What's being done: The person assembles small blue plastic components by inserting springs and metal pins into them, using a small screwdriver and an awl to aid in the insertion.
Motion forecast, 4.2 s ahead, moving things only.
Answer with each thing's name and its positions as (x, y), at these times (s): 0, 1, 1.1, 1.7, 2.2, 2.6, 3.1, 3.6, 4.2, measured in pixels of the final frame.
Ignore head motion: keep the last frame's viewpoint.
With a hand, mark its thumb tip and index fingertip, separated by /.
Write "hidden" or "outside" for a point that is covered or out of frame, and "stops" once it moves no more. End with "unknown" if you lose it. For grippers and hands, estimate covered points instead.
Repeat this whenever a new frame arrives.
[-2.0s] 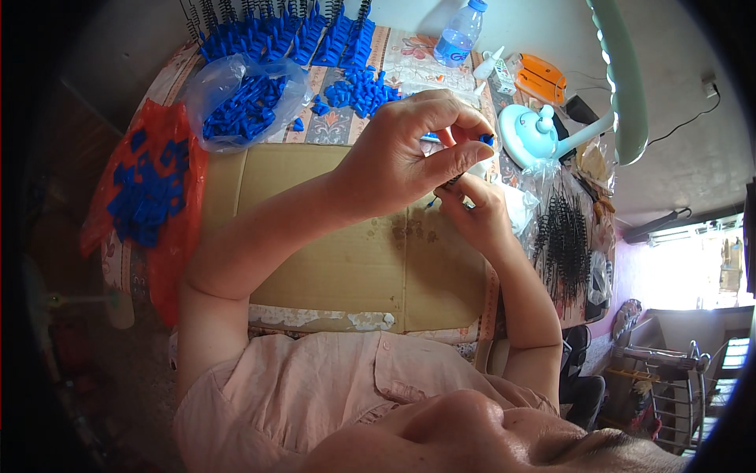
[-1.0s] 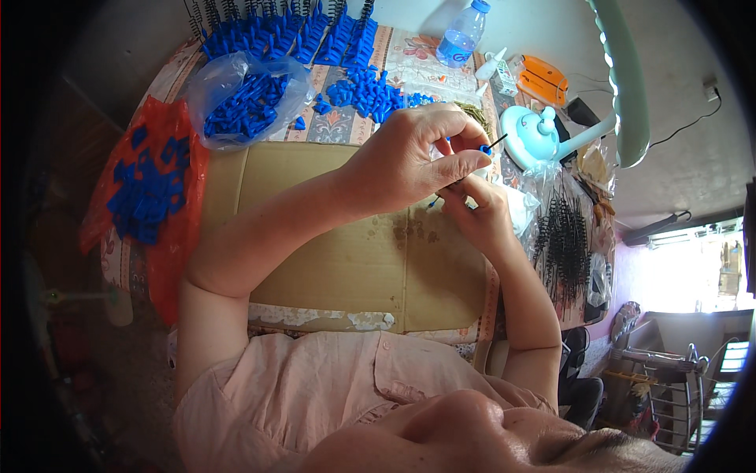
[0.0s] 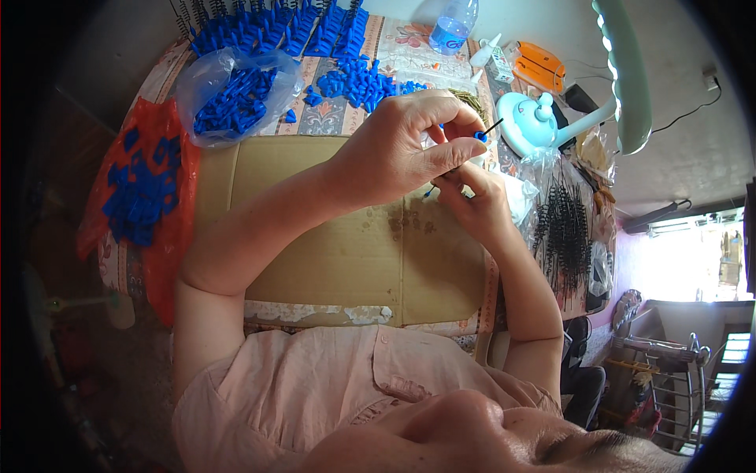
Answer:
small blue plastic sleeve: (481, 139) (482, 143) (483, 143) (484, 141) (483, 143) (487, 133) (425, 138) (379, 145) (368, 154)
black coil spring on a thin rod: (451, 174) (459, 175) (458, 176) (459, 172) (456, 175) (455, 168) (440, 155) (402, 170) (397, 176)
right hand: (438, 183)/(444, 181) (441, 184)/(446, 179) (441, 184)/(446, 180) (440, 181)/(448, 180) (439, 182)/(446, 179) (441, 182)/(448, 178) (447, 186)/(451, 182) (435, 203)/(437, 197) (434, 206)/(434, 200)

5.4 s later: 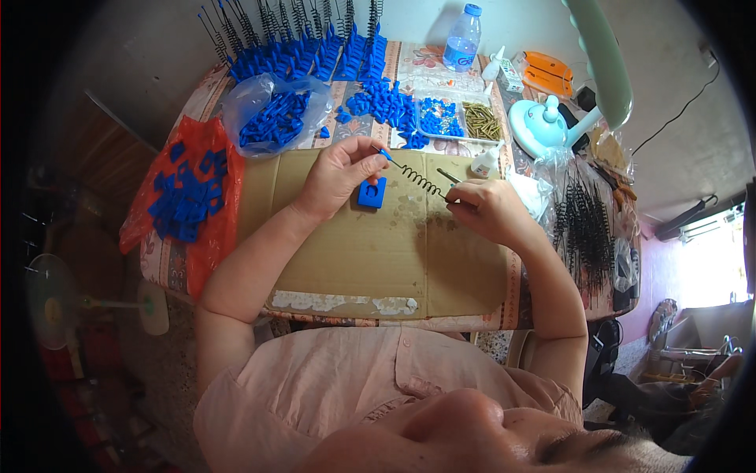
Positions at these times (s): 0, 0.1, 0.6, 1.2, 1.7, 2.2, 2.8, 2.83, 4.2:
small blue plastic sleeve: (385, 155) (381, 152) (405, 153) (412, 169) (410, 173) stops
black coil spring on a thin rod: (422, 181) (423, 181) (431, 175) (435, 186) (420, 198) (424, 186) stops
blue square plastic block: (372, 193) (372, 193) (372, 193) (372, 182) (389, 192) (412, 204) (416, 204) stops
left hand: (382, 161)/(387, 154) (377, 155)/(382, 149) (373, 162)/(378, 154) (386, 193)/(374, 162) (402, 205)/(397, 181) (409, 204)/(416, 192) (405, 200)/(417, 192) (405, 199)/(417, 192) (405, 211)/(419, 199)
right hand: (455, 209)/(454, 203) (455, 208)/(455, 202) (461, 206)/(462, 200) (470, 210)/(471, 204) (438, 210)/(440, 205) (422, 216)/(423, 212) (427, 212)/(429, 210) (427, 212)/(429, 210) (425, 219)/(430, 215)

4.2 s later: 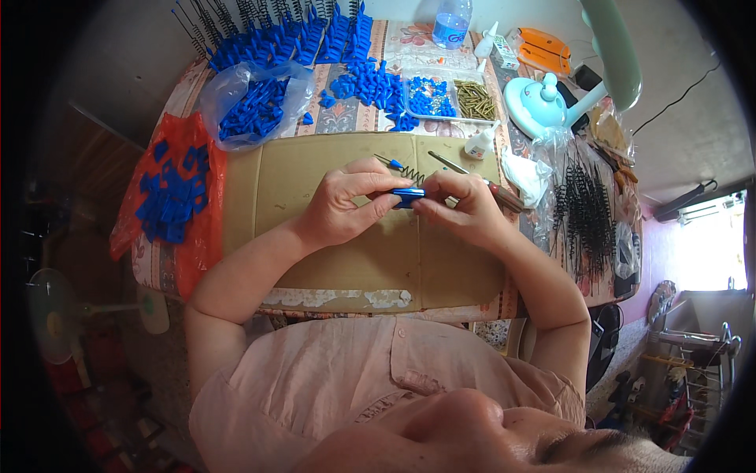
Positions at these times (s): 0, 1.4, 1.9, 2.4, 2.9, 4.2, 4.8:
left hand: (394, 199)/(409, 186) (397, 196)/(408, 191) (398, 200)/(406, 197) (400, 195)/(415, 186) (401, 212)/(411, 195) (393, 206)/(383, 208) (395, 206)/(384, 207)
right hand: (417, 206)/(421, 202) (416, 206)/(427, 208) (416, 209)/(427, 213) (419, 195)/(429, 205) (415, 216)/(428, 207) (419, 205)/(434, 210) (417, 208)/(432, 203)

